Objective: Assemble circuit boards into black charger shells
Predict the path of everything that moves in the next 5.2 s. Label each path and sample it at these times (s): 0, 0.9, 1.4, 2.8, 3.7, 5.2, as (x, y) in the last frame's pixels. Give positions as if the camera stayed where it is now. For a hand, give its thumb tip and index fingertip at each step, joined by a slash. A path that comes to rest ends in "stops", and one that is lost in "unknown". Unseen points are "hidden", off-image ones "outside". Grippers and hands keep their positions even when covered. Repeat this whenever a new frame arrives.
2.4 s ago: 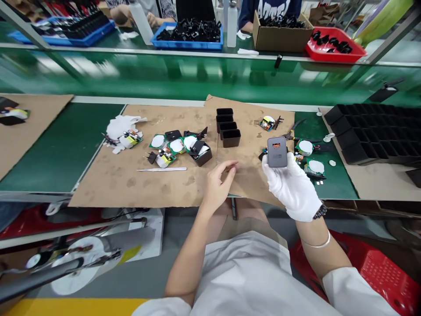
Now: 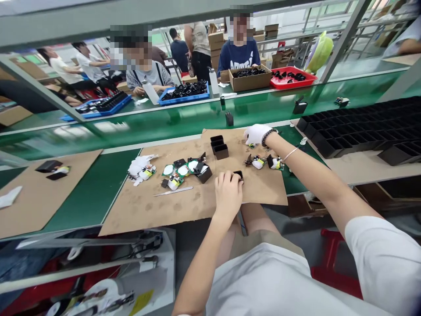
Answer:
black charger shell: (238, 176) (243, 182) (247, 185) (246, 179) (245, 178) (248, 182)
circuit board with black plug cap: (251, 140) (277, 147) (279, 175) (258, 184) (254, 184) hidden
left hand: (238, 181)/(239, 180) (245, 197)/(240, 168) (255, 198)/(250, 176) (246, 185)/(244, 175) stops
right hand: (246, 144)/(247, 140) (278, 138)/(273, 139) (285, 168)/(275, 171) (250, 198)/(262, 186) (249, 195)/(255, 187) unknown

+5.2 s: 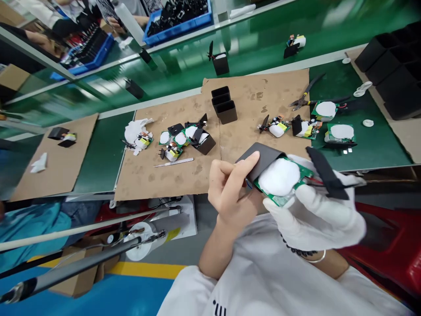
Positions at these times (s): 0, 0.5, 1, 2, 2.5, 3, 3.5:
black charger shell: (261, 164) (269, 164) (261, 159) (257, 153) (258, 153) (250, 147) (249, 146)
circuit board with black plug cap: hidden hidden hidden (263, 152) (266, 154) (255, 142) (253, 141)
circuit board with black plug cap: (296, 44) (296, 44) (296, 44) (296, 44) (296, 44) (296, 44) (213, 55)
left hand: (255, 168)/(257, 155) (263, 174)/(264, 157) (261, 163)/(257, 152) (252, 159)/(256, 148) (252, 160)/(256, 149) (231, 130)/(241, 118) (215, 58)/(213, 62)

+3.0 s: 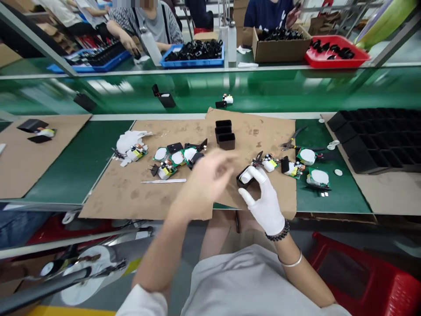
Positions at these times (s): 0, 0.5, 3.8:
black charger shell: (244, 178) (243, 177) (251, 222)
circuit board with black plug cap: (226, 100) (220, 97) (245, 157)
left hand: (230, 162)/(240, 153) (222, 95)/(219, 97) (264, 229)/(274, 212)

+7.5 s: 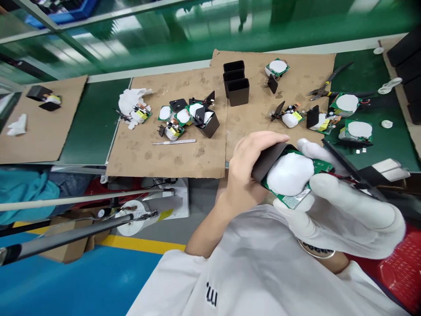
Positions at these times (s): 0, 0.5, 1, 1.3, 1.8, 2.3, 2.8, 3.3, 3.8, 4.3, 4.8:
black charger shell: (268, 162) (269, 161) (265, 162) (268, 152) (264, 144) (271, 171) (286, 141) (279, 138) (292, 136) (301, 127) (318, 121)
circuit board with black plug cap: (291, 176) (288, 174) (284, 172) (277, 150) (273, 149) (273, 166) hidden hidden hidden hidden hidden
left hand: (276, 165)/(294, 144) (275, 163)/(296, 144) (280, 167)/(289, 147) (274, 159)/(281, 140) (280, 166)/(280, 134) (277, 199)/(283, 158) (291, 156)/(285, 140) (285, 151)/(280, 135) (281, 161)/(272, 135) (281, 156)/(281, 134) (294, 128)/(307, 125)

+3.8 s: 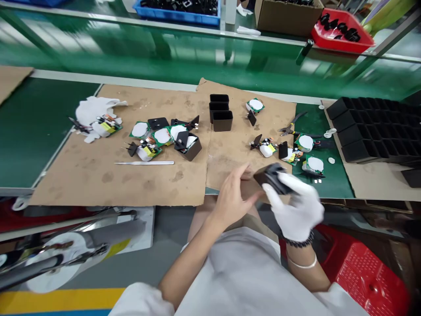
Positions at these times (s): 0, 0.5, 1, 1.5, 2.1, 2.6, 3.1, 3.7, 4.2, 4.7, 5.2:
black charger shell: (270, 178) (277, 172) (291, 173) (290, 169) (321, 174) (308, 167) (299, 65) (304, 58) stops
black charger shell: (222, 121) (222, 121) (222, 121) (222, 121) (222, 121) (222, 121) (222, 121) (222, 121) (230, 143) (255, 190) (240, 176)
left hand: (258, 188)/(251, 164) (258, 184)/(259, 164) (269, 160)/(279, 158) (269, 161)/(275, 157) (262, 159)/(263, 157) (262, 162)/(267, 162) (263, 163)/(268, 163) (266, 163)/(269, 164) (236, 166)/(216, 145) (249, 193)/(250, 156) (237, 191)/(236, 163)
right hand: (262, 185)/(271, 175) (269, 178)/(272, 170) (266, 177)/(278, 161) (271, 174)/(274, 164) (307, 166)/(298, 158) (308, 169)/(306, 161) (290, 66)/(295, 63) (280, 103)/(279, 88) (240, 148)/(235, 146) (261, 201)/(257, 204) (241, 194)/(238, 185)

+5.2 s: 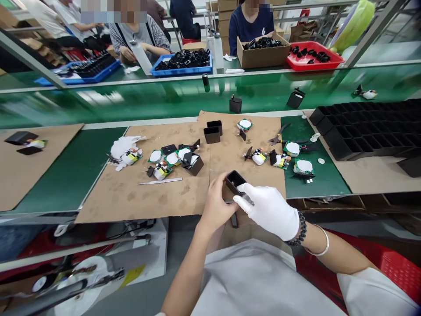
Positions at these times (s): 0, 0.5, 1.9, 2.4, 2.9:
right hand: (237, 199)/(235, 192) (256, 158)/(250, 155) (250, 145)/(246, 141) unknown

